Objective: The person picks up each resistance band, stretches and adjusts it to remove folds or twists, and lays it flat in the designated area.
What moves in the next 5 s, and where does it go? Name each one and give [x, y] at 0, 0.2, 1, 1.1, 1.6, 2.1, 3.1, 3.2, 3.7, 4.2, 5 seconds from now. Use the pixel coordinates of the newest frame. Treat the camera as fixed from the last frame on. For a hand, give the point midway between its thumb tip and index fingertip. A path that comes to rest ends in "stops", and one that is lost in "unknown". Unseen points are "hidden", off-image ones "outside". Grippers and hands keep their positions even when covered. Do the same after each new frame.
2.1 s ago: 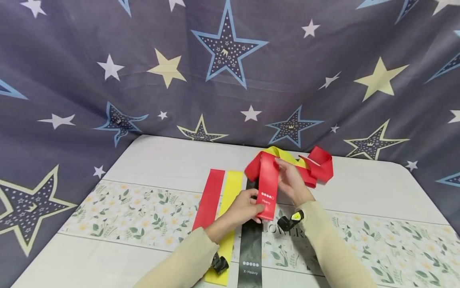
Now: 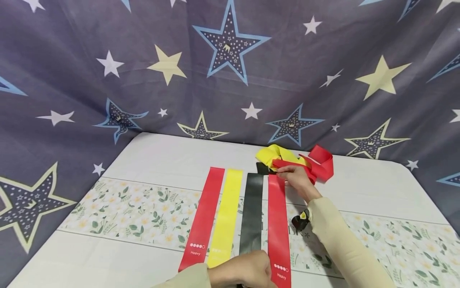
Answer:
black resistance band: [263, 168] [263, 168] [263, 168] [263, 168] [266, 168] [268, 167] [277, 165] [278, 165] [283, 167] [289, 169] [303, 168]
yellow resistance band: [277, 155] [277, 155] [277, 155] [277, 155] [277, 155] [277, 155] [277, 155] [277, 155] [289, 154] [298, 157] [318, 153]
right hand: [274, 172] [274, 171] [278, 171] [280, 171] [280, 171] [277, 173] [273, 168] [276, 167] [284, 165] [297, 162] [313, 156]

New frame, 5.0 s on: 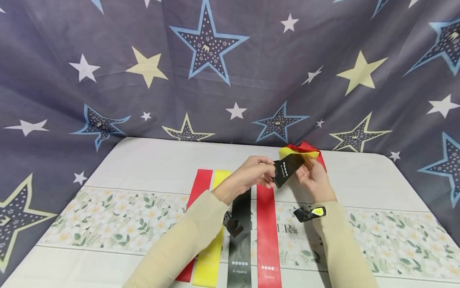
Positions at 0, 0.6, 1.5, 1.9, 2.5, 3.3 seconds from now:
black resistance band: [289, 166] [285, 162] [285, 167] [289, 176] [275, 194] [289, 187]
yellow resistance band: [298, 153] [288, 151] [254, 168] stops
left hand: [268, 171] [260, 168] [261, 194] [270, 218] [260, 237] [276, 222]
right hand: [298, 154] [297, 151] [293, 153] [293, 149] [275, 165] [295, 162]

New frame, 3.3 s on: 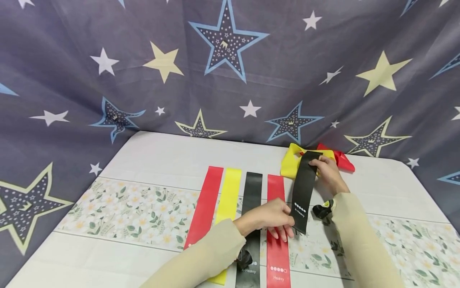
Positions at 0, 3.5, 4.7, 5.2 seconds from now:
black resistance band: [303, 188] [304, 229] stops
yellow resistance band: [293, 160] [293, 160] [298, 158] [296, 150]
left hand: [289, 223] [293, 286] [281, 157] [285, 143]
right hand: [308, 163] [293, 168] [286, 151] [287, 163]

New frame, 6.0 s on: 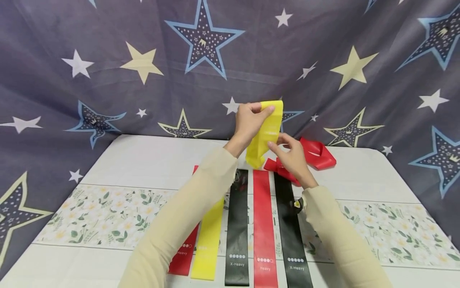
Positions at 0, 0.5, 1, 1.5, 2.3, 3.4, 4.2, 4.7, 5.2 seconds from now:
yellow resistance band: [265, 134] [259, 150] [258, 157] [256, 151] [245, 130] [256, 146] [274, 168] [299, 191] [319, 209]
left hand: [266, 108] [254, 131] [254, 134] [248, 124] [239, 84] [235, 151] [266, 200] [296, 235] [318, 264]
right hand: [265, 141] [261, 135] [257, 138] [261, 137] [220, 156] [264, 132] [270, 143] unknown

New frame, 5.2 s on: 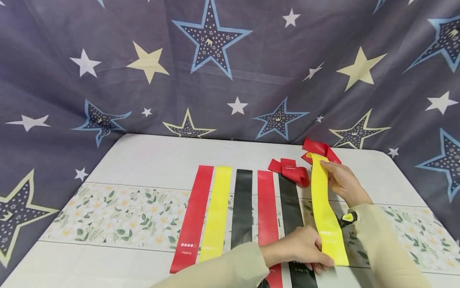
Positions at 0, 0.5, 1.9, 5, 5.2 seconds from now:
yellow resistance band: [324, 210] [325, 224] [316, 219] [318, 224] [318, 224]
left hand: [324, 266] [326, 279] [316, 268] [317, 276] [317, 271]
right hand: [314, 161] [310, 173] [302, 170] [285, 166] [287, 164]

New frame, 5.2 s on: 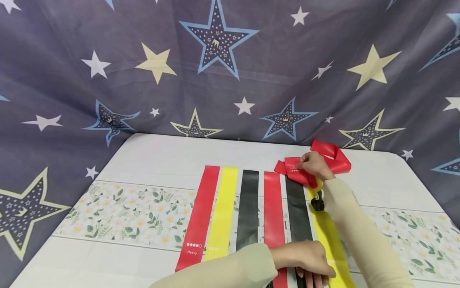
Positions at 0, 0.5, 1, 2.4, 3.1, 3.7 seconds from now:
red resistance band: [295, 170] [294, 165] [296, 162] [292, 157] [291, 165] [298, 177]
left hand: [324, 276] [313, 258] [296, 226] [281, 146] [280, 168] [292, 205]
right hand: [294, 165] [291, 154] [288, 150] [272, 169] [294, 161] [299, 157]

